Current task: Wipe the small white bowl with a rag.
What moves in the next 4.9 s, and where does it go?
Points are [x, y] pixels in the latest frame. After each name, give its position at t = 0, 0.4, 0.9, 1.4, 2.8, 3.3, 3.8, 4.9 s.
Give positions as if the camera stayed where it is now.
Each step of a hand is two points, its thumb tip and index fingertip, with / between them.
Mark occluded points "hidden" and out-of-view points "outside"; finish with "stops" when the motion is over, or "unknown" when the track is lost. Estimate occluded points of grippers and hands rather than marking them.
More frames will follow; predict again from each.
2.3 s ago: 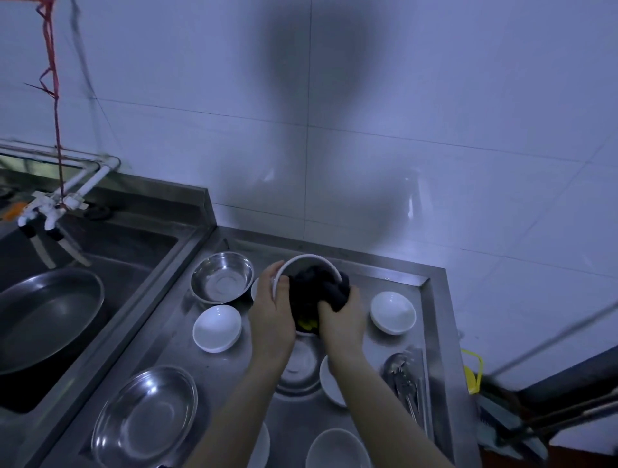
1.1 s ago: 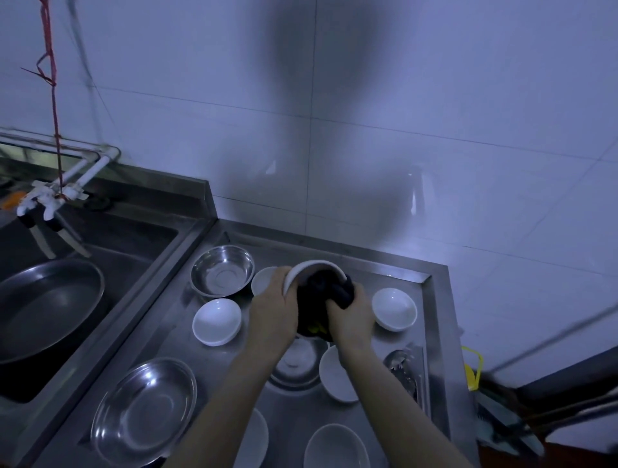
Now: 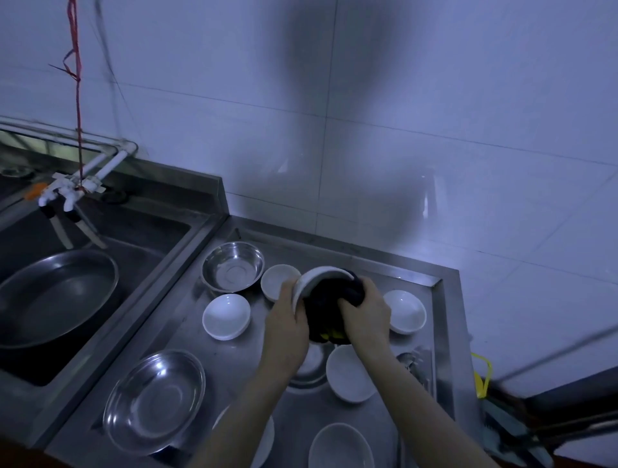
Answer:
dark rag with yellow patch: [331, 305] [329, 301] [326, 295] [323, 298] [324, 291] [332, 278] [312, 307] [320, 287]
small white bowl: [323, 297] [318, 289] [315, 287] [314, 289] [316, 286] [318, 283] [302, 284] [300, 270]
left hand: [299, 298]/[306, 276] [298, 288]/[296, 265] [296, 281]/[294, 264] [294, 286]/[298, 266] [296, 268]/[307, 280] [306, 268]/[313, 275] [294, 258]/[297, 258] [285, 253]/[285, 244]
right hand: [342, 297]/[345, 276] [339, 291]/[342, 269] [340, 286]/[341, 262] [338, 286]/[334, 259] [338, 294]/[344, 256] [343, 291]/[348, 256] [321, 313]/[315, 279] [320, 324]/[315, 274]

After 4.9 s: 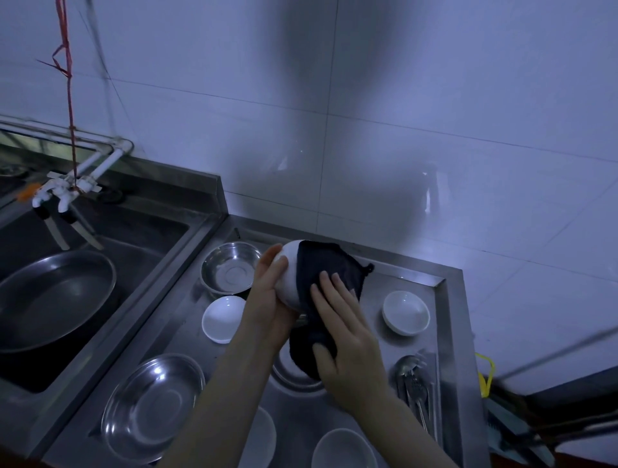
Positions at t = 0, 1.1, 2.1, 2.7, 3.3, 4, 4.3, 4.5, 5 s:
dark rag with yellow patch: [323, 294] [320, 320] [304, 332] [321, 354] [328, 374] [338, 359] [364, 338] [392, 312] [416, 318]
small white bowl: [302, 276] [307, 285] [293, 289] [301, 289] [293, 286] [319, 297] [337, 297] [334, 299] [325, 291]
left hand: [287, 258]/[286, 248] [298, 272]/[283, 239] [285, 276]/[291, 257] [274, 266]/[290, 255] [279, 268]/[274, 252] [301, 291]/[303, 277] [314, 301]/[316, 292] [319, 311]/[318, 307] [319, 310]/[319, 305]
right hand: [324, 333]/[318, 281] [332, 275]/[320, 245] [316, 292]/[307, 249] [341, 330]/[345, 273] [338, 341]/[334, 296] [346, 296]/[341, 291] [367, 283]/[377, 283] [390, 289]/[405, 282] [430, 305]/[429, 296]

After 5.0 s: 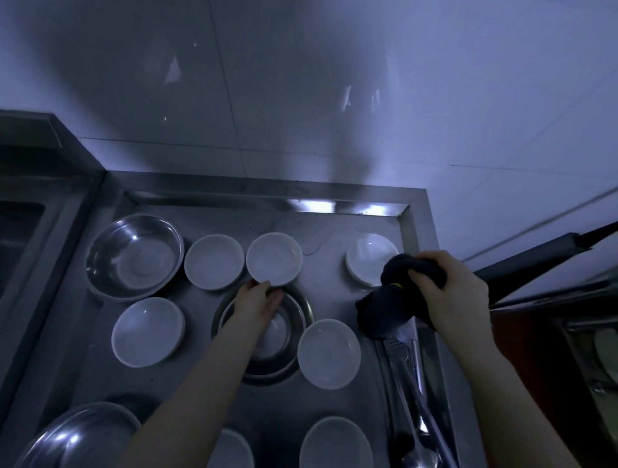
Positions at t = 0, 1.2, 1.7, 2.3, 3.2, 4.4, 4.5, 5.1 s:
dark rag with yellow patch: [398, 292] [489, 240] [336, 298] [123, 332] [64, 350] [45, 420] [59, 404] [59, 393]
small white bowl: [372, 259] [362, 249] [306, 299] [93, 374] [14, 395] [2, 442] [2, 444] outside
left hand: [271, 284]/[270, 276] [350, 270]/[338, 253] [282, 297]/[276, 270] [61, 346]/[70, 315] outside outside outside outside
right hand: [414, 272]/[413, 260] [510, 212]/[511, 203] [322, 344]/[305, 304] [133, 377]/[98, 354] [44, 382]/[40, 343] [10, 449]/[84, 317] [3, 440]/[100, 306] outside/[109, 350]

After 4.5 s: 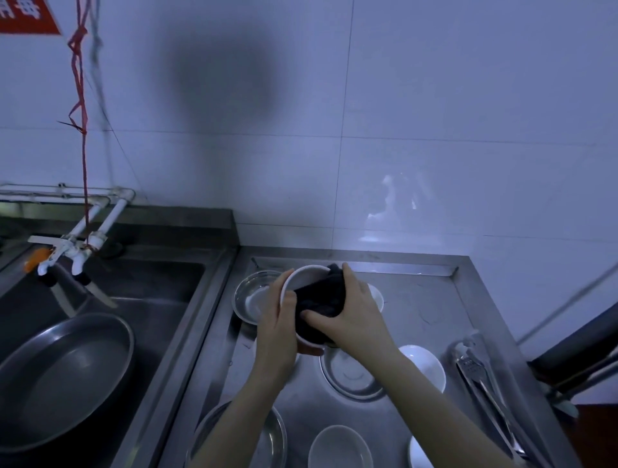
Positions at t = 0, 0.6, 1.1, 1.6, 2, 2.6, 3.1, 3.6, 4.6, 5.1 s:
dark rag with yellow patch: [321, 302] [317, 301] [319, 293] [331, 284] [324, 280] [314, 286] [321, 295] [322, 316] [323, 296] [321, 292]
small white bowl: [314, 304] [306, 293] [305, 285] [313, 290] [308, 288] [306, 305] [308, 285] [314, 304] [312, 286] [309, 286]
left hand: [291, 287]/[303, 269] [282, 281]/[291, 261] [284, 274]/[289, 255] [306, 288]/[289, 246] [295, 275]/[297, 250] [291, 281]/[303, 266] [288, 286]/[289, 254] [288, 297]/[300, 272] [290, 309]/[285, 273] [290, 307]/[285, 267]
right hand: [306, 310]/[336, 261] [300, 306]/[332, 288] [310, 296]/[335, 282] [330, 284]/[342, 261] [322, 282]/[331, 256] [313, 290]/[314, 266] [320, 289]/[333, 270] [320, 310]/[331, 302] [325, 286]/[337, 273] [324, 283]/[337, 267]

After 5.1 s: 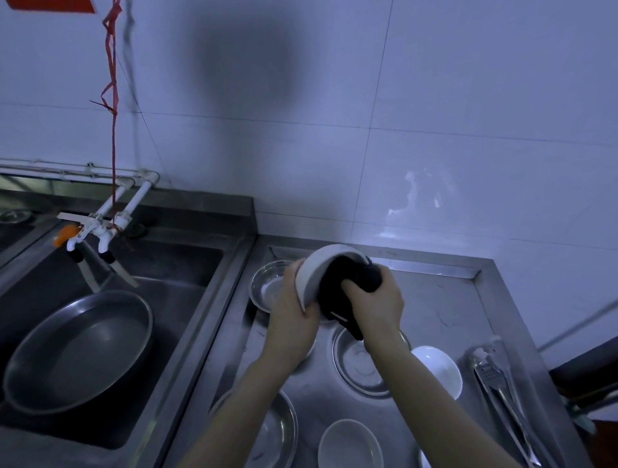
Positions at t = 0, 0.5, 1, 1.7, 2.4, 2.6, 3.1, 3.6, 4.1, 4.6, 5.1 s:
dark rag with yellow patch: [344, 288] [342, 281] [340, 282] [343, 279] [329, 317] [305, 312] [333, 307] [306, 316] [323, 316] [291, 324] [291, 325]
small white bowl: [332, 280] [327, 270] [322, 274] [319, 287] [287, 280] [290, 274] [280, 284] [277, 281] [278, 295] [274, 300] [264, 287]
left hand: [312, 300]/[309, 260] [304, 289]/[308, 258] [299, 292]/[303, 256] [296, 273]/[310, 287] [288, 273]/[275, 249] [290, 270]/[282, 245] [285, 293]/[278, 237] [270, 276]/[281, 245] [250, 261]/[280, 251] [229, 265]/[277, 262] [216, 265]/[263, 263]
right hand: [347, 279]/[361, 262] [344, 271]/[360, 252] [340, 275]/[355, 254] [338, 291]/[348, 255] [343, 316]/[332, 258] [318, 337]/[298, 282] [344, 306]/[316, 248] [317, 313]/[305, 258] [333, 299]/[310, 252] [302, 316]/[265, 279] [311, 335]/[278, 303]

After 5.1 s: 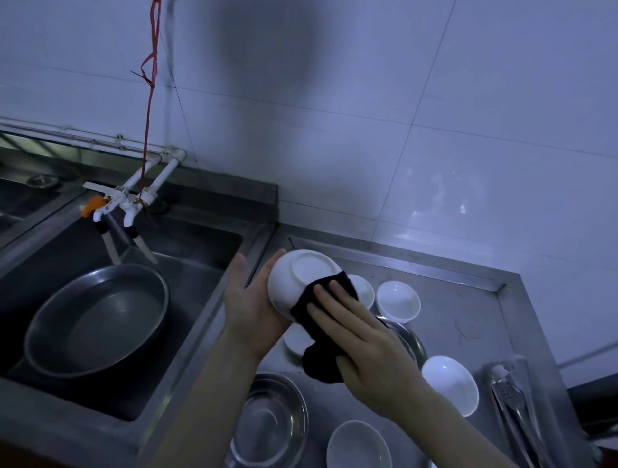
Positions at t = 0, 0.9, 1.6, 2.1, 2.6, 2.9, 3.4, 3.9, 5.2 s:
dark rag with yellow patch: [324, 326] [312, 319] [361, 336] [500, 375] [535, 367] [523, 357] [526, 368] [538, 409] [361, 313]
small white bowl: [304, 285] [292, 305] [344, 310] [441, 318] [496, 314] [466, 317] [459, 319] stops
small white bowl: [450, 386] [450, 386] [450, 386] [450, 386] [450, 386] [450, 386] [450, 386] [454, 385] [360, 318]
left hand: [249, 254]/[294, 256] [281, 284]/[293, 270] [344, 294]/[340, 276] [435, 297]/[434, 305] [490, 310]/[480, 297] [453, 312]/[445, 321] [449, 326]/[447, 339] [442, 395]/[431, 378] [354, 301]/[353, 277]
right hand: [344, 339]/[312, 301] [315, 304]/[290, 265] [372, 356]/[359, 300] [497, 356]/[484, 304] [527, 338]/[524, 303] [518, 336]/[513, 307] [525, 353]/[515, 332] [537, 394]/[528, 382] [357, 306]/[370, 287]

